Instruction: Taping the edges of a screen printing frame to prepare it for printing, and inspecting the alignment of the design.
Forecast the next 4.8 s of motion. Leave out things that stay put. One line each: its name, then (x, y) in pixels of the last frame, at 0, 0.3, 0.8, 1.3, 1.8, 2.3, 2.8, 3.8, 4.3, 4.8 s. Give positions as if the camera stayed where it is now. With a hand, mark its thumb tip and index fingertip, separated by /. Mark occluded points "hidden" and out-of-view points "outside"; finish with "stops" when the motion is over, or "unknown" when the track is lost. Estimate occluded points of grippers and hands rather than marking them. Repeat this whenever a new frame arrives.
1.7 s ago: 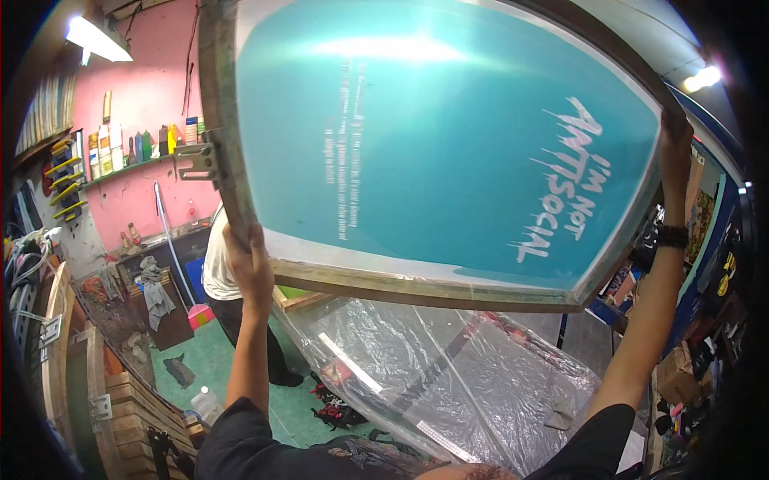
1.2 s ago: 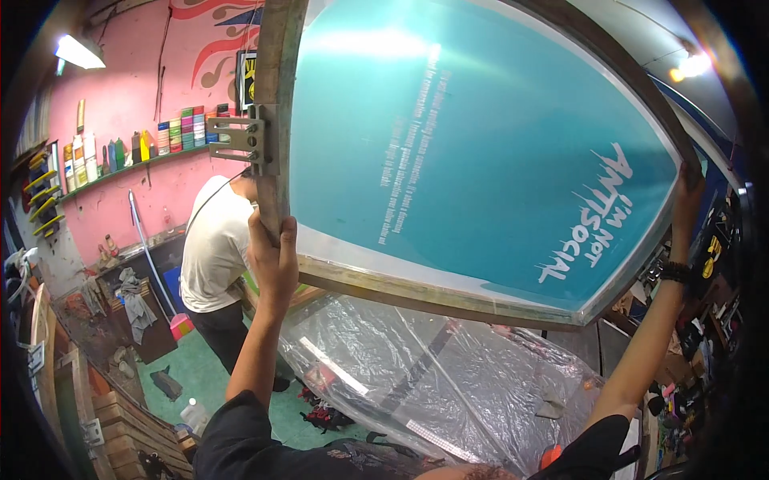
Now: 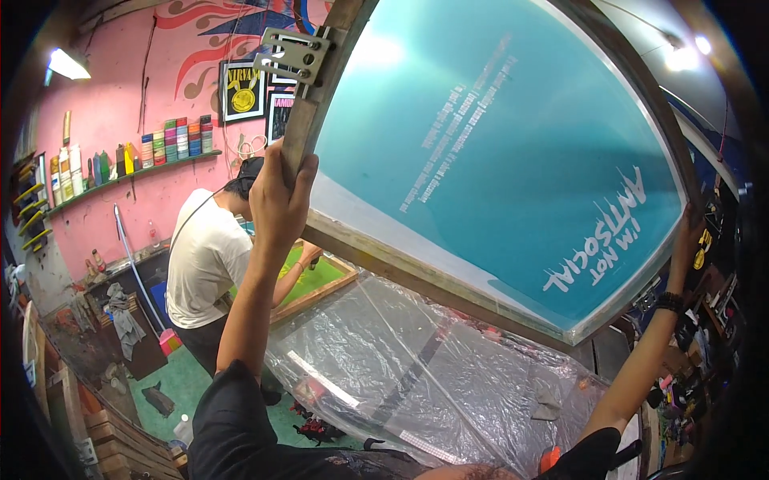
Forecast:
wooden screen printing frame with teal mesh: (517, 174) (518, 173) (507, 173) (506, 175) (476, 212) (456, 199) (450, 146) (449, 296) (490, 306) (497, 329)
left hand: (310, 159)/(294, 144) (313, 158)/(298, 143) (298, 189)/(287, 177) (282, 149)/(269, 145) (305, 131)/(286, 121) (312, 80)/(290, 70) (291, 175)/(246, 150) (361, 270)/(347, 249) (497, 236)/(481, 213) (484, 235)/(473, 212)
right hand: (689, 204)/(697, 206) (687, 208)/(694, 211) (689, 205)/(700, 208) (686, 207)/(706, 209) (635, 230)/(655, 209) (611, 208)/(631, 204) (609, 179)/(631, 186) (540, 327)/(552, 328) unknown

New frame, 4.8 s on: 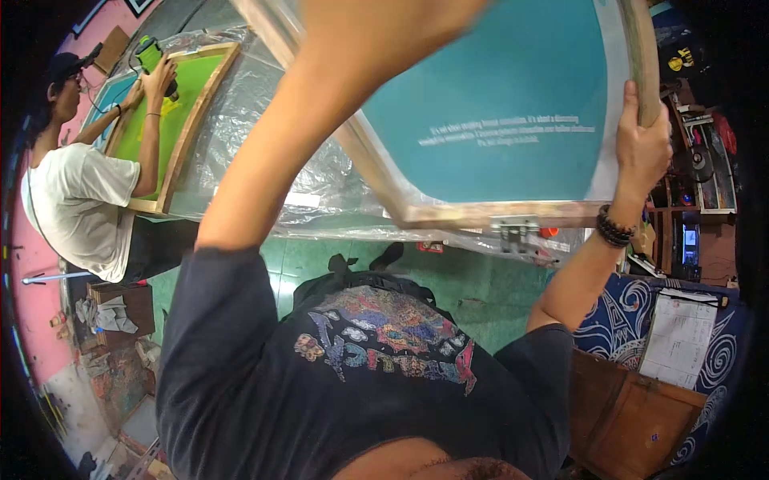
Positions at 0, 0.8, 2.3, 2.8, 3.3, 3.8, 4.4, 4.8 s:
wooden screen printing frame with teal mesh: (481, 72) (420, 143) (427, 149) (423, 166) (434, 166) (425, 183) (430, 189) (433, 192)
orange tape dispenser: (549, 232) (549, 232) (549, 232) (543, 210) (525, 194) (505, 209) (512, 224) (511, 222)
right hand: (622, 81)/(641, 96) (491, 170)/(498, 183) (491, 178)/(498, 183) (531, 204)/(552, 205) (514, 209)/(520, 184) (489, 225)/(503, 199) (498, 234)/(517, 216) (498, 233)/(511, 211)

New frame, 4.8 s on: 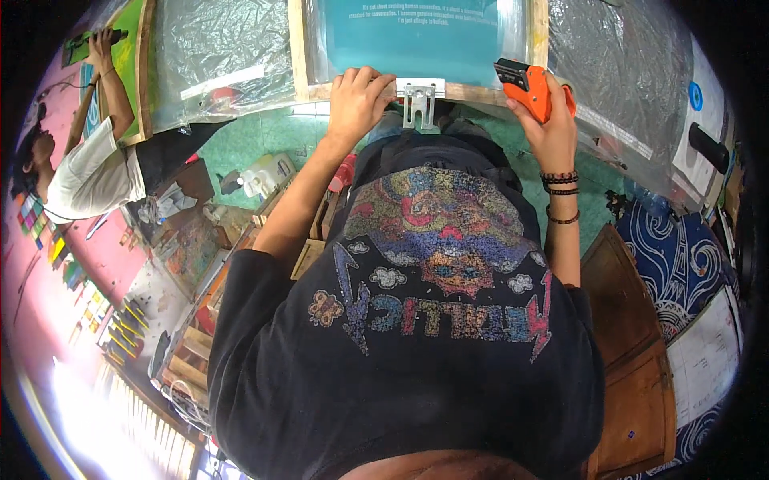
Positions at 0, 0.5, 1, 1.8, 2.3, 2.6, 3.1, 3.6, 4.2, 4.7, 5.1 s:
wooden screen printing frame with teal mesh: (421, 30) (394, 30) stops
orange tape dispenser: (532, 90) (489, 99) (410, 131) (379, 101) (579, 108) (583, 113) (578, 102) (615, 82) stops
strip of clear tape: hidden hidden hidden (345, 102) (417, 81) (422, 84) (425, 83) (406, 82) (412, 73) (409, 59) (402, 60)
left hand: (391, 96)/(392, 76) (424, 116)/(432, 64) (370, 149)/(378, 123) (331, 91)/(332, 92) (302, 76)/(302, 78) (304, 77)/(302, 78) (304, 76)/(302, 78) (305, 75)/(303, 77) (303, 78)/(302, 78) (283, 68)/(280, 62) (280, 62)/(274, 58)
right hand: (511, 102)/(543, 72) (486, 116)/(475, 75) (417, 153)/(400, 109) (379, 123)/(397, 78) (577, 108)/(590, 95) (574, 112)/(587, 101) (566, 98)/(593, 100) (610, 82)/(631, 75) (526, 89)/(526, 79) (559, 77)/(560, 71) (553, 66)/(553, 63)

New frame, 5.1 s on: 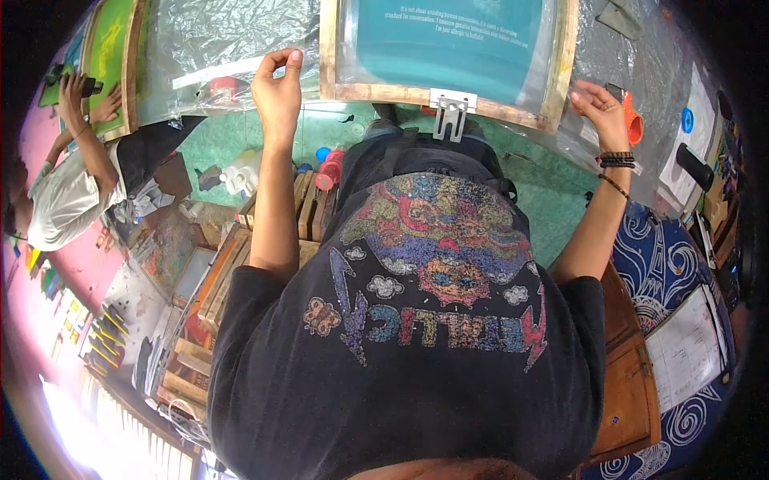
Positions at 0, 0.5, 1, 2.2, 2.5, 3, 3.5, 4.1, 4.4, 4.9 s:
strip of clear tape: (439, 70) (448, 69) (446, 73) (452, 76) (451, 77) (451, 77) (456, 80) (461, 87) stops
left hand: (303, 53)/(293, 48) (318, 51)/(308, 52) (340, 60)/(333, 56) (337, 67)/(333, 64) (342, 68)/(337, 64) (339, 67)/(335, 64) (336, 62)/(334, 58) (329, 68)/(316, 73) (335, 72)/(338, 84) (349, 68)/(350, 82)
right hand: (575, 95)/(574, 90) (551, 87)/(561, 96) (540, 96)/(558, 98) (537, 100)/(551, 103) (539, 100)/(555, 105) (536, 99)/(550, 104) (540, 99)/(559, 95) (508, 81)/(519, 97) (422, 72)/(451, 93) (373, 68)/(362, 71)

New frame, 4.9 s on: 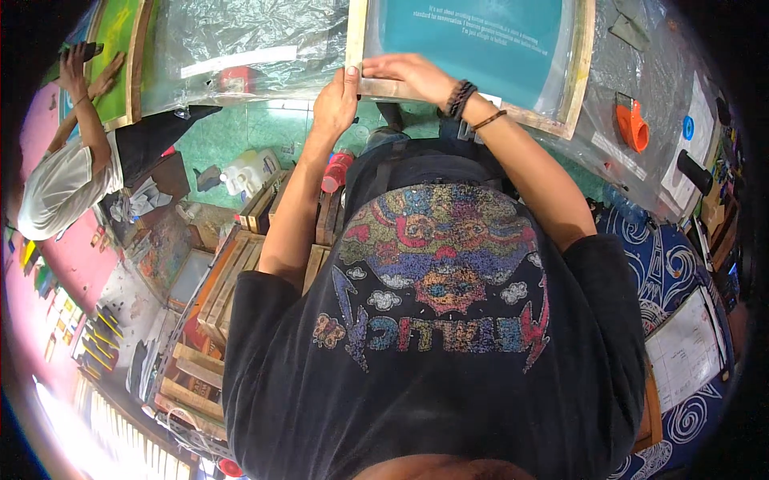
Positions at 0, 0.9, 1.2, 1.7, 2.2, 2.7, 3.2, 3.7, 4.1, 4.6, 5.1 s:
wooden screen printing frame with teal mesh: (475, 38) (475, 38) (475, 38) (475, 38) (475, 38) (475, 38) outside outside outside hidden hidden
left hand: (349, 68)/(351, 83) (360, 68)/(327, 61) (355, 65)/(328, 60) (343, 73)/(317, 62) (329, 73)/(299, 51) (328, 68)/(298, 60) (327, 74)/(304, 58) (342, 58)/(308, 56) (342, 28)/(319, 30) outside unknown
right hand: (374, 68)/(363, 72) (465, 82)/(485, 99) (532, 125)/(552, 112) (532, 133)/(546, 113) (526, 131)/(527, 110) (533, 120)/(548, 103) (531, 107)/(552, 97) (539, 96)/(544, 92) (545, 31)/(562, 48) unknown

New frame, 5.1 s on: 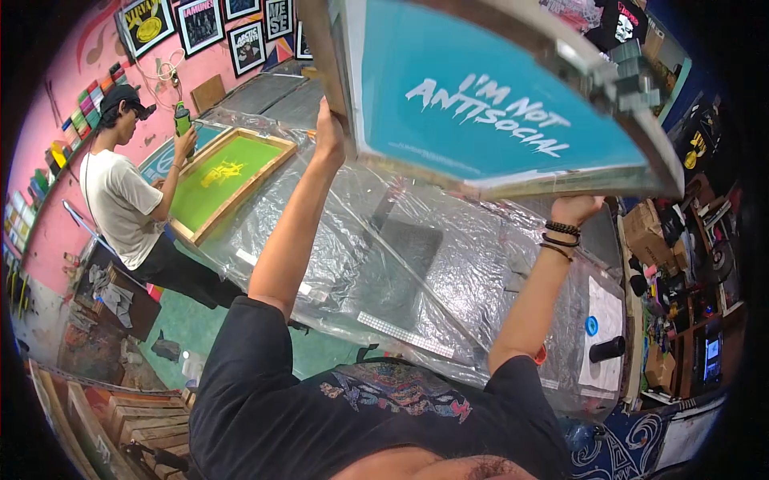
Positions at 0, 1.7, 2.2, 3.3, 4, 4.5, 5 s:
wooden screen printing frame with teal mesh: (481, 114) (402, 278) stops
orange tape dispenser: (541, 354) (541, 354) (541, 354) (541, 354) (522, 341) (452, 338) (420, 349)
left hand: (316, 93)/(341, 88) (348, 240)/(336, 248) (329, 263)/(326, 266) (334, 282)/(325, 278) (389, 305)/(392, 296) (406, 349)/(418, 324) (387, 345)/(390, 338)
right hand: (603, 178)/(591, 158) (476, 290)/(476, 288) (469, 307)/(469, 312) (486, 323)/(493, 325) (510, 347)/(517, 327) (450, 342)/(434, 325) (413, 360)/(412, 329)

